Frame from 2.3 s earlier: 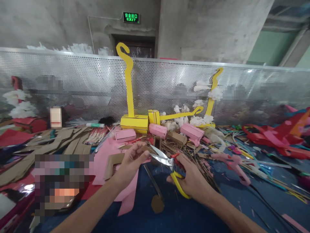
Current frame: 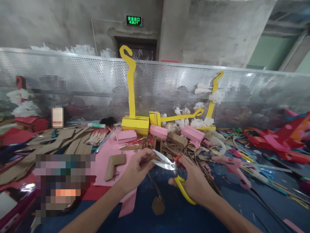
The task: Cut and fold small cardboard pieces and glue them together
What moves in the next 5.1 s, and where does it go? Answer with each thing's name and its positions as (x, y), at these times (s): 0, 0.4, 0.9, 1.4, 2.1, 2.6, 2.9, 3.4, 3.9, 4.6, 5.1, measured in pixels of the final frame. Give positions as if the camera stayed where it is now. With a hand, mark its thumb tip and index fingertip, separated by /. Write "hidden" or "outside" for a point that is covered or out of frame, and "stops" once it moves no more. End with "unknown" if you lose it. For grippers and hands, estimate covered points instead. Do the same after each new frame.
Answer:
scissors with yellow and red handles: (174, 168) (173, 170) (173, 167) (173, 168) (179, 161) (178, 160) (181, 158) (184, 159) (190, 161) stops
small flat cardboard cutout: (148, 159) (148, 161) (148, 160) (148, 161) (154, 156) (153, 154) (153, 155) (162, 154) (172, 150) (165, 160) (166, 162)
folded brown cardboard box: (158, 145) (158, 145) (158, 145) (158, 145) (158, 145) (158, 145) (158, 145) (163, 146) (159, 148) (154, 160) (155, 164)
left hand: (156, 161)/(158, 159) (157, 163)/(159, 161) (157, 162)/(158, 161) (155, 165)/(158, 161) (155, 158)/(155, 156) (151, 156)/(150, 148) (150, 155)/(154, 151) (158, 159)/(155, 145) (157, 156)/(153, 149) (155, 170)/(156, 152) (155, 173)/(159, 157)
right hand: (171, 177)/(177, 168) (170, 179)/(177, 173) (171, 175)/(176, 167) (171, 177)/(176, 167) (175, 164)/(184, 168) (181, 159)/(182, 162) (184, 159)/(187, 163) (169, 154)/(168, 155) (175, 150)/(176, 147) (168, 159)/(171, 165) (167, 164)/(169, 170)

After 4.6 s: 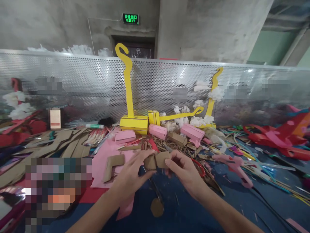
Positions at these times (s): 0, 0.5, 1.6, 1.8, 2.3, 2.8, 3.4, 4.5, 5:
scissors with yellow and red handles: (193, 162) (193, 162) (193, 162) (193, 162) (193, 162) (193, 162) (177, 157) (163, 163) (162, 163)
small flat cardboard cutout: (163, 160) (164, 163) (168, 163) (167, 165) (169, 158) (161, 166) (145, 154) (137, 158) (137, 159)
folded brown cardboard box: (151, 162) (151, 165) (153, 166) (154, 167) (153, 155) (150, 166) (144, 167) stops
left hand: (153, 170)/(154, 152) (153, 174)/(157, 157) (152, 174)/(156, 163) (153, 176)/(156, 163) (148, 162)/(148, 147) (154, 170)/(155, 158) (148, 156)/(147, 153) (147, 156)/(148, 156) (149, 157)/(148, 159)
right hand: (166, 159)/(169, 165) (165, 164)/(167, 170) (168, 163)/(172, 171) (167, 164)/(169, 172) (170, 158)/(171, 164) (162, 168)/(166, 173) (190, 168)/(188, 165) (166, 174)/(170, 158) (165, 177)/(168, 164)

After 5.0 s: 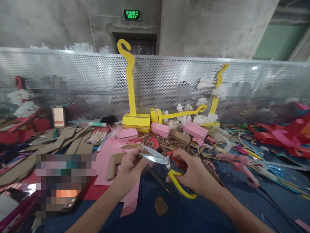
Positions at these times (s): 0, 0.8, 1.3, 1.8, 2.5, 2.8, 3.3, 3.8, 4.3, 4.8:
scissors with yellow and red handles: (167, 162) (169, 159) (168, 164) (171, 161) (169, 166) (170, 165) (173, 159) (169, 166) stops
left hand: (153, 155)/(152, 157) (148, 153)/(147, 152) (153, 159)/(152, 158) (152, 156)/(152, 156) (150, 161)/(152, 162) (149, 161)/(151, 164) (150, 157)/(152, 157) (150, 161)/(153, 164) (150, 162)/(153, 163) (152, 161)/(154, 159)
right hand: (169, 175)/(172, 162) (169, 173)/(174, 156) (168, 173)/(176, 165) (169, 168)/(181, 169) (168, 177)/(177, 171) (167, 177)/(180, 171) (171, 169)/(177, 160) (166, 174)/(175, 169) (167, 174)/(177, 170) (168, 174)/(184, 174)

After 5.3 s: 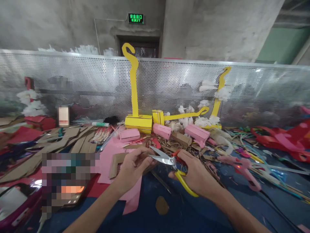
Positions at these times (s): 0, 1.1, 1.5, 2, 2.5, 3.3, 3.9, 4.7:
scissors with yellow and red handles: (173, 162) (173, 162) (177, 156) (170, 163) stops
left hand: (152, 157)/(154, 156) (155, 158)/(154, 159) (152, 152)/(151, 155) (152, 150)/(151, 159) (155, 153)/(153, 156) (151, 152)/(151, 156) (153, 154)/(151, 152) (152, 154)/(152, 154)
right hand: (172, 171)/(178, 165) (170, 168)/(183, 171) (174, 161)/(181, 161) (169, 173)/(176, 169) (165, 177)/(176, 173) (168, 171)/(182, 174) (168, 173)/(176, 168) (167, 174)/(179, 173)

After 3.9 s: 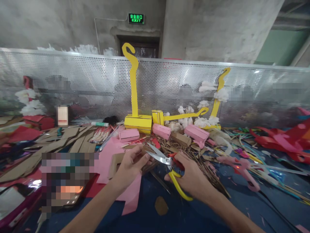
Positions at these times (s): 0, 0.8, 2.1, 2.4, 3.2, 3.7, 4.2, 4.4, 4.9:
small flat cardboard cutout: (145, 151) (145, 152) (145, 159) (144, 164) (144, 166) (149, 164) (145, 164) (144, 165) (147, 163)
left hand: (153, 154)/(151, 152) (152, 154)/(152, 154) (155, 160)/(156, 162) (154, 164)/(159, 162) (156, 167)/(164, 163) (158, 165)/(162, 164) (154, 163)/(161, 160) (154, 165)/(162, 161) (156, 163)/(161, 160)
right hand: (167, 173)/(176, 168) (166, 175)/(179, 174) (165, 176)/(179, 172) (164, 182)/(173, 167) (162, 182)/(171, 169) (169, 167)/(180, 170) (169, 174)/(173, 164) (167, 177)/(174, 167) (169, 172)/(181, 174)

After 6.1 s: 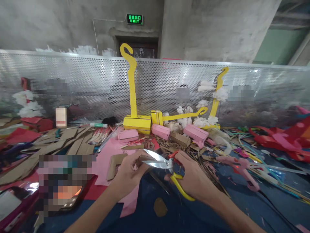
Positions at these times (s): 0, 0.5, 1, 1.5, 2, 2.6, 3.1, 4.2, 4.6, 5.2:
scissors with yellow and red handles: (170, 165) (170, 164) (170, 166) (170, 165) (173, 160) (174, 155) (182, 164) stops
small flat cardboard cutout: (142, 161) (141, 161) (141, 161) (141, 160) (144, 154) (147, 157) (154, 165) (160, 170) stops
left hand: (148, 162)/(152, 163) (147, 162)/(152, 162) (148, 161)/(153, 162) (147, 161)/(150, 161) (148, 157)/(151, 154) (149, 159)/(153, 158) (155, 166)/(155, 167) (160, 172)/(162, 172) (159, 171)/(162, 170) (159, 169)/(162, 171)
right hand: (169, 174)/(174, 166) (169, 171)/(176, 164) (168, 172)/(176, 168) (169, 170)/(182, 172) (171, 167)/(178, 163) (174, 162)/(178, 159) (175, 162)/(172, 158) (169, 172)/(166, 174) stops

